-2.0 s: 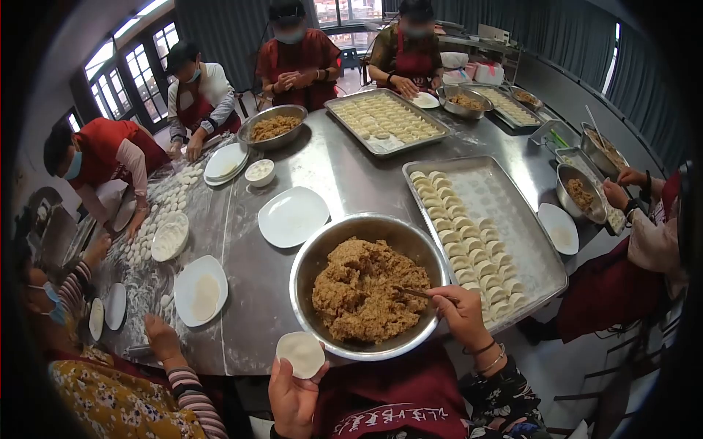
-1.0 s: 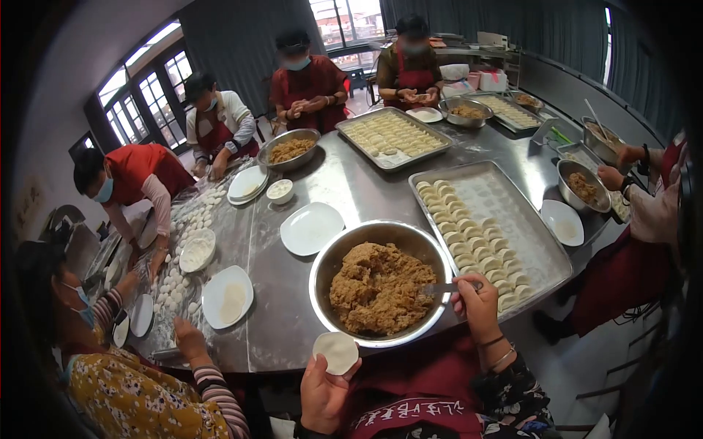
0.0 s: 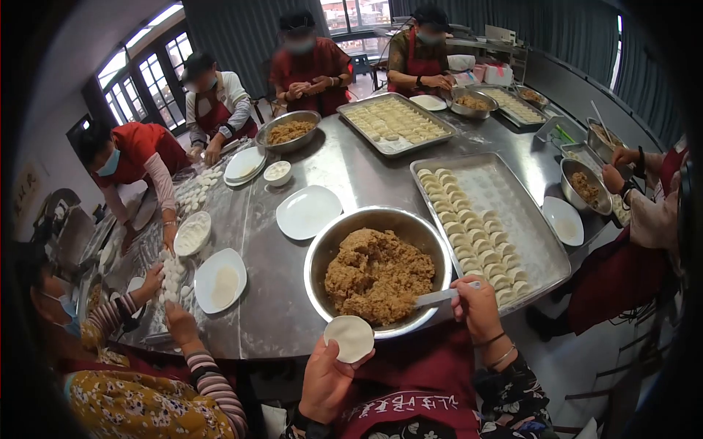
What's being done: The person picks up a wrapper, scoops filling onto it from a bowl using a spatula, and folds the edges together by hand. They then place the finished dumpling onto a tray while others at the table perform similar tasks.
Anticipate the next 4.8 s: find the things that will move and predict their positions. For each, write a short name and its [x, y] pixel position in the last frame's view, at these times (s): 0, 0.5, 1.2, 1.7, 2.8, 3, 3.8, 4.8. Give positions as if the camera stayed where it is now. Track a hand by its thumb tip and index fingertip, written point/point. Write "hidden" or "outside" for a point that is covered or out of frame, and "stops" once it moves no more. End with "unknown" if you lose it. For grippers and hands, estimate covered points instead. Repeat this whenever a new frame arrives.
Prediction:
flat metal spatula: [442, 295] [410, 299] [392, 325] [418, 299] [418, 296] [424, 300] [378, 320] [374, 314]
round dough wrapper / dumpling: [349, 338] [376, 298] [359, 296] [347, 296] [318, 305] [327, 308] [340, 297] [345, 295]
left hand: [328, 337]/[344, 322] [341, 296]/[375, 283] [317, 295]/[359, 280] [308, 297]/[340, 285] [287, 308]/[310, 295] [295, 308]/[318, 297] [302, 299]/[337, 285] [300, 298]/[341, 284]
right hand: [458, 285]/[452, 287] [439, 317]/[435, 304] [418, 357]/[406, 353] [459, 282]/[450, 282] [436, 307]/[433, 299] [448, 301]/[442, 299] [415, 346]/[400, 336] [403, 343]/[386, 334]

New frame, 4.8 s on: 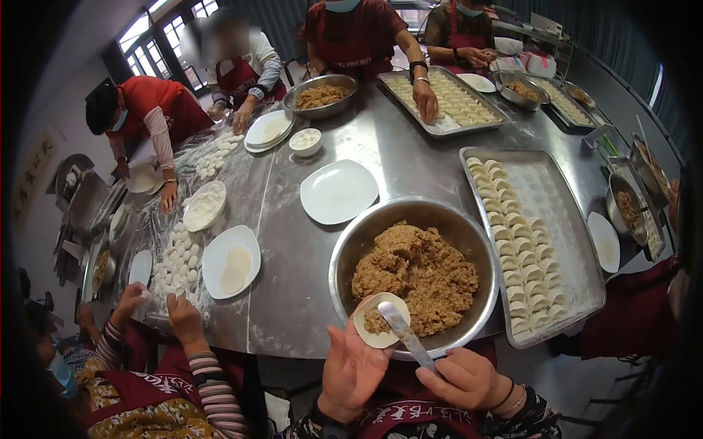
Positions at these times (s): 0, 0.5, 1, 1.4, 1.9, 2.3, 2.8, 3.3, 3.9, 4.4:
flat metal spatula: [410, 339] [469, 301] [478, 304] stops
round dough wrapper / dumpling: [381, 319] [381, 337] [417, 356] [412, 356] [407, 357] [409, 353] [418, 358] [414, 357] [421, 365] [423, 362]
left hand: [324, 323]/[375, 299] [339, 333]/[374, 314] [383, 345]/[422, 333] [427, 378]/[424, 340] [412, 370]/[408, 342] [415, 366]/[407, 341] [424, 367]/[420, 347] [419, 365]/[417, 343] [428, 375]/[429, 349] [425, 372]/[431, 348]
right hand: [439, 380]/[424, 373] [492, 309]/[487, 302] [432, 377]/[431, 378] [430, 359]/[434, 352] [443, 354]/[443, 337] [430, 361]/[434, 347] [437, 362]/[445, 345] [436, 356]/[441, 346] [438, 361]/[446, 352] [434, 368]/[442, 359]

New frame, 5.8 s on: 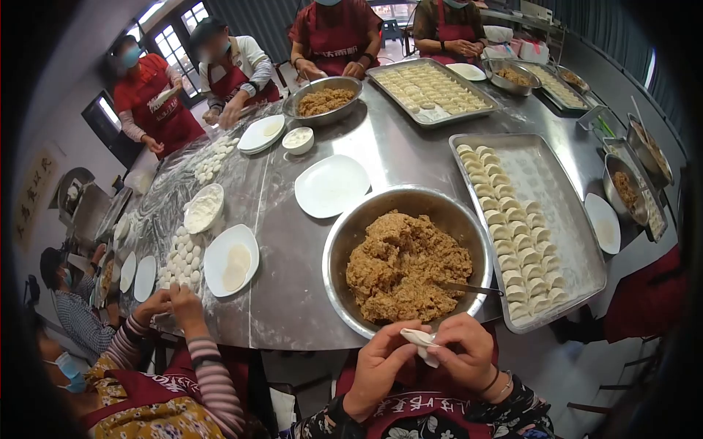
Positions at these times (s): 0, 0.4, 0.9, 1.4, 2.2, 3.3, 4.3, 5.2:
left hand: [412, 345]/[413, 318] [414, 349]/[417, 326] [422, 357]/[415, 321] [423, 358]/[421, 328] [418, 357]/[420, 333] [420, 353]/[422, 325] stops

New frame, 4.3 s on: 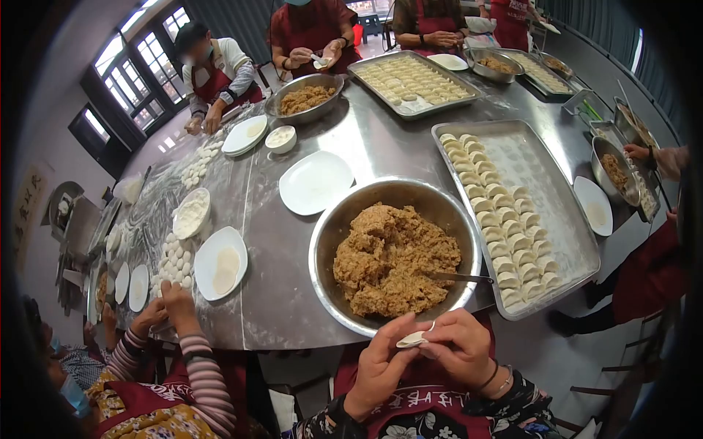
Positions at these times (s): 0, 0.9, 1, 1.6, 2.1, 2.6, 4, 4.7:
round dough wrapper / dumpling: [414, 339] [418, 340] [420, 341] [425, 345] [425, 343] [427, 329] [414, 353] [430, 337]
left hand: [415, 349]/[415, 317] [414, 347]/[416, 320] [415, 347]/[416, 319] [419, 349]/[423, 321] [420, 351]/[422, 319] [427, 355]/[428, 327] [426, 368]/[414, 339] [424, 334]/[431, 322]
right hand: [423, 348]/[429, 335] [422, 344]/[426, 331] [421, 346]/[424, 335] [424, 344]/[429, 328] [423, 342]/[427, 333] [421, 352]/[416, 346] [428, 342]/[415, 338] [439, 328]/[429, 315]

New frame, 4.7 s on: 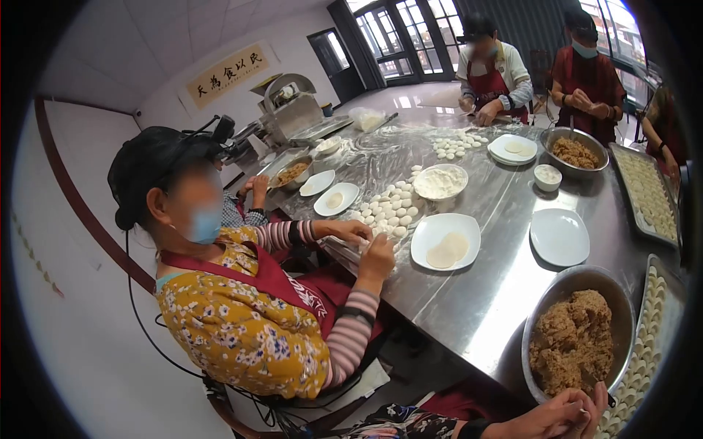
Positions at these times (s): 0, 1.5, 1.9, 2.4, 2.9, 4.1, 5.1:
round dough wrapper / dumpling: [579, 413] [568, 423] [564, 427] hidden hidden [574, 422] [578, 425]
left hand: [585, 406]/[589, 402] [575, 403]/[588, 412] [578, 404]/[586, 418] [579, 403]/[584, 419] [573, 412]/[577, 421] [581, 395]/[595, 404] [574, 400]/[591, 410]
right hand: [588, 409]/[587, 397] [571, 426]/[580, 410] [567, 428]/[573, 418] [556, 435]/[561, 429] outside/[556, 438] [576, 426]/[581, 413] [582, 428]/[593, 408]

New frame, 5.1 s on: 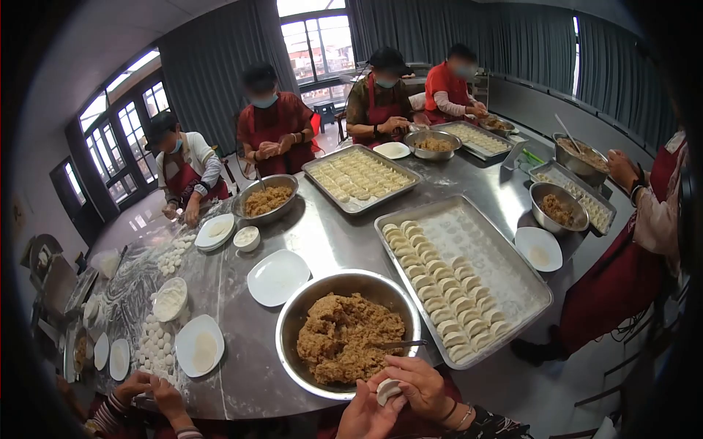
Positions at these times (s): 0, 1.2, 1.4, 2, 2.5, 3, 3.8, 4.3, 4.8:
round dough wrapper / dumpling: [389, 390] hidden hidden hidden hidden [450, 246] hidden hidden hidden
round dough wrapper: [203, 358] [203, 358] [203, 358] [203, 358] [203, 358] [203, 358] [203, 358] [208, 353] [231, 359]

